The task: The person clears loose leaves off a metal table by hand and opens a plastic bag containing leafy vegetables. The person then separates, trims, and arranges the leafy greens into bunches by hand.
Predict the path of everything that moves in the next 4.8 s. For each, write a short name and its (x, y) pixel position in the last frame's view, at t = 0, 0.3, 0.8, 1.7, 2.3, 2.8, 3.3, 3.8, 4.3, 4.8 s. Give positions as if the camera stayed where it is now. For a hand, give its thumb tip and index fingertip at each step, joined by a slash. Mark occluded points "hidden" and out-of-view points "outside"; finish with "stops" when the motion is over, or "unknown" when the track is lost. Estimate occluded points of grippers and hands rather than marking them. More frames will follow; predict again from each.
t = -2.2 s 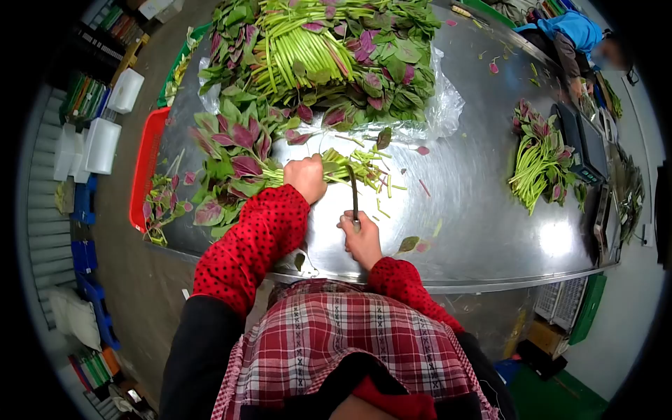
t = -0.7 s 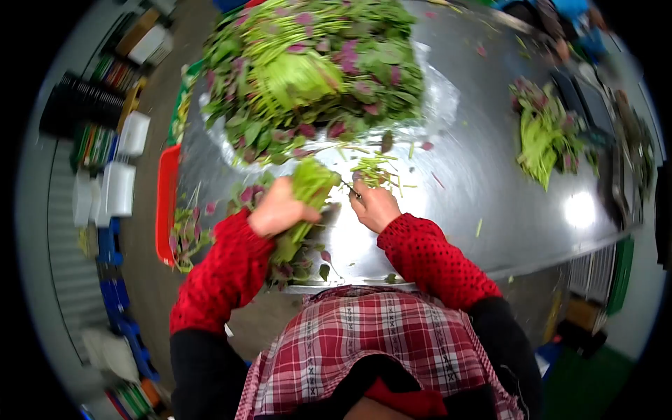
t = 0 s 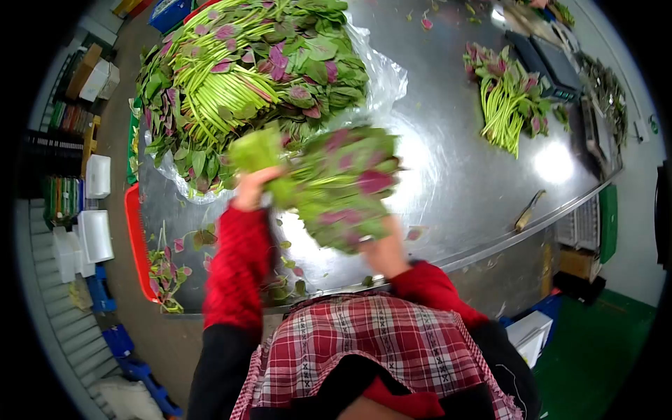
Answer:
bunch of green and purple amaranth: (320, 178) (146, 258) (305, 229) (307, 232) (302, 222) (316, 240) (316, 239) (311, 244) (304, 232) (287, 224)
left hand: (276, 170)/(280, 164) (156, 259)/(150, 235) (250, 229)/(252, 193) (263, 173)/(276, 163) (306, 230)/(307, 223) (318, 255)/(321, 248) (317, 263)/(321, 252) (314, 256)/(312, 241) (309, 250)/(318, 238) (294, 243)/(286, 211)
right hand: (360, 239)/(360, 221) (352, 166)/(359, 142) (395, 218)/(391, 205) (308, 232)/(308, 229) (308, 242)/(306, 231) (318, 248)/(314, 243) (324, 250)/(320, 244) (321, 241)/(320, 238) (319, 241)/(317, 231) (297, 235)/(292, 230)

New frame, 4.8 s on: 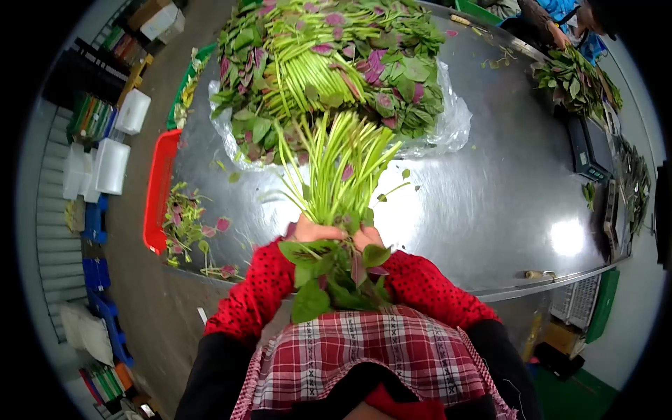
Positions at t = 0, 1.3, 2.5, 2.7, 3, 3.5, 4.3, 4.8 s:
bunch of green and purple amaranth: (336, 215) (300, 284) (297, 284) (300, 285) (296, 284) (299, 286) (296, 286) (307, 292)
left hand: (340, 234)/(341, 202) (302, 323)/(316, 287) (293, 323)/(304, 286) (299, 320)/(313, 293) (298, 321)/(312, 292) (298, 325)/(309, 299) (297, 328)/(308, 301) (311, 327)/(314, 304)
right hand: (341, 228)/(337, 223) (359, 262)/(364, 250) (386, 205)/(385, 203) (369, 260)/(367, 249) (365, 265)/(373, 256) (352, 281)/(361, 276) (334, 282)/(337, 278) (376, 226)/(372, 221)

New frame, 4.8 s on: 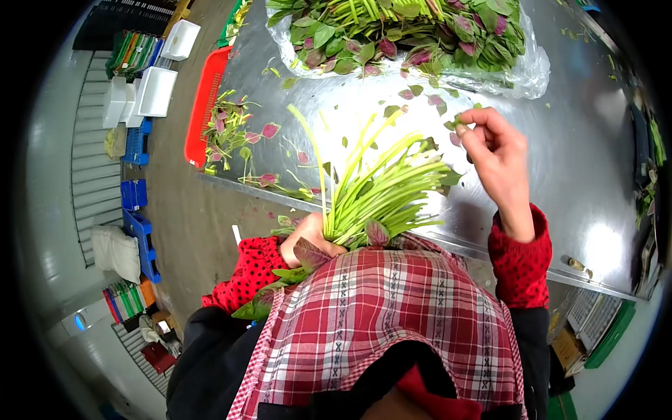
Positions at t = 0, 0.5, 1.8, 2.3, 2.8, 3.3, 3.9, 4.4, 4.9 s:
bunch of green and purple amaranth: (352, 210) (355, 214) (340, 205) (367, 222) (362, 239) (394, 234) (408, 230) (371, 187) (371, 179)
left hand: (347, 252)/(357, 225) (351, 249)/(361, 224) (329, 255)/(345, 228) (337, 256)/(361, 234) (337, 259)/(361, 247) (351, 239)/(367, 234) (355, 254)/(383, 226) (348, 93)/(341, 78) (351, 237)/(357, 230)
right hand: (450, 140)/(447, 133) (398, 172)/(409, 167) (460, 150)/(461, 145) (470, 160)/(469, 159) (434, 265)/(429, 249) (346, 220)/(346, 193) (425, 264)/(412, 262) (415, 265)/(403, 251) (415, 244)/(397, 224)

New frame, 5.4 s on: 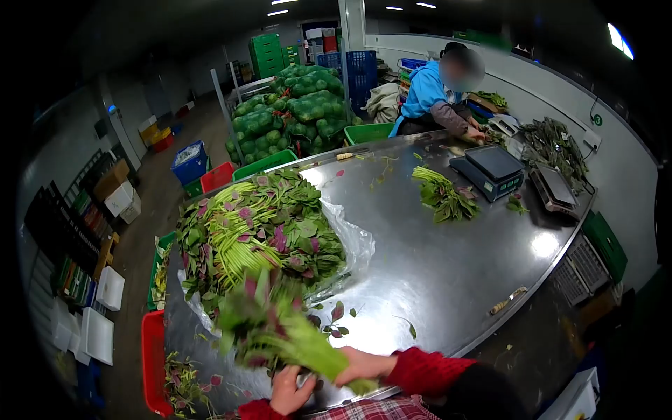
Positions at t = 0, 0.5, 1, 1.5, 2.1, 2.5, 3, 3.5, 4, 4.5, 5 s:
bunch of green and purple amaranth: (284, 331) (342, 321) (323, 242) (288, 324) (295, 342) (301, 350) (300, 353) (298, 354) (295, 354) (282, 358) (207, 369)
smaller bunch of green and purple amaranth: hidden hidden hidden hidden hidden hidden hidden hidden (319, 356) (318, 348) (301, 343)
left hand: (316, 378)/(312, 365) (362, 367)/(358, 349) (234, 360)/(222, 350) (265, 351)/(256, 342) (323, 371)/(328, 366) (316, 377)/(325, 377) (309, 377)/(316, 375) (312, 383)/(315, 378) (314, 386)/(316, 381) (299, 385)/(302, 381) (248, 374)/(245, 368)
right hand: (337, 383)/(326, 370) (340, 363)/(335, 359) (349, 313)/(345, 302) (326, 352)/(314, 344) (318, 384)/(311, 369) (323, 391)/(319, 379) (324, 387)/(320, 376) (327, 386)/(323, 378) (324, 383)/(318, 380) (332, 373)/(330, 371) (318, 371)/(317, 370)

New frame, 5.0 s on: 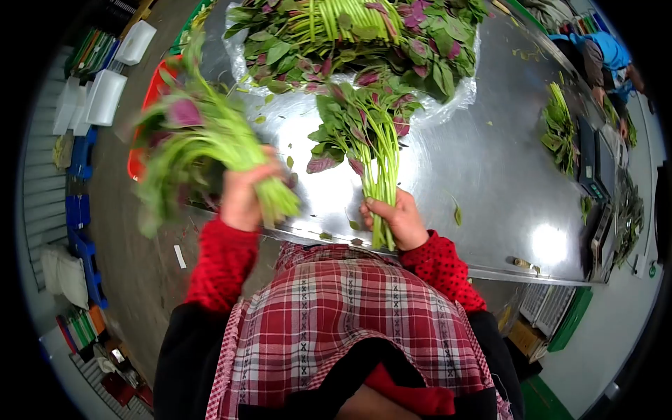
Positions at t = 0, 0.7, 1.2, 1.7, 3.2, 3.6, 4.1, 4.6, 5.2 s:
bunch of green and purple amaranth: (210, 142) (268, 152) (267, 143) (257, 147) (272, 156) (275, 112) (225, 130) (263, 122) (289, 165)
smaller bunch of green and purple amaranth: (370, 152) (354, 147) (337, 134) (342, 138) (341, 142) (335, 150) (392, 110) (406, 117) (368, 157)
left hand: (272, 165)/(270, 152) (311, 184)/(306, 173) (320, 169)/(315, 163) (293, 169)/(293, 161) (300, 181)/(301, 172) (321, 166)/(313, 149) (267, 155)/(261, 142) (306, 163)/(303, 151) (322, 193)/(329, 190)
right hand: (369, 203)/(367, 199) (351, 207)/(351, 198) (352, 210)/(353, 199) (356, 207)/(358, 200) (342, 209)/(344, 199) (347, 211)/(353, 200) (395, 141)/(396, 147) (386, 153)/(386, 156) (338, 210)/(336, 199)

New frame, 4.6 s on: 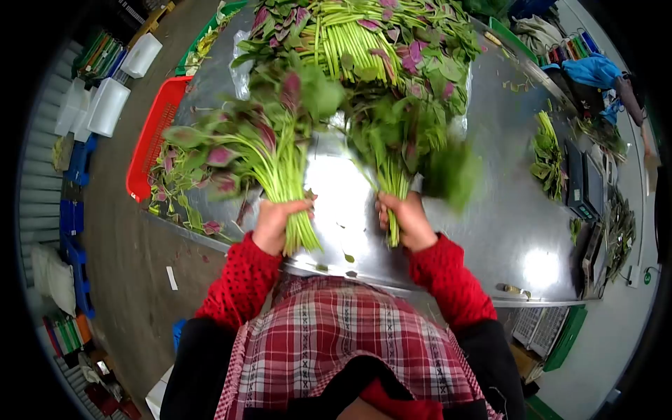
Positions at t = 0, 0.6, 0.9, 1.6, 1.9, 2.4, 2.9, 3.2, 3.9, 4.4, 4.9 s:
bunch of green and purple amaranth: (268, 157) (291, 199) (293, 198) (264, 196) (258, 182) (233, 177) (278, 177) (278, 186) (271, 189) (279, 172) (273, 171)
smaller bunch of green and purple amaranth: (401, 157) (365, 194) (360, 194) (355, 195) (352, 195) (353, 192) (355, 195) stops
left hand: (307, 199)/(304, 187) (321, 228)/(327, 224) (320, 233)/(324, 226) (293, 220)/(296, 217) (290, 214)/(291, 210) (249, 197)/(254, 199) (312, 205)/(308, 200) (316, 214)/(310, 208) (302, 221)/(301, 218) (320, 211)/(315, 198) (312, 202)/(306, 193)
right hand: (382, 191)/(381, 194) (336, 244)/(333, 233) (330, 246)/(328, 236) (357, 240)/(341, 239) (350, 231)/(331, 239) (334, 245)/(336, 244) (333, 251)/(335, 248) stops

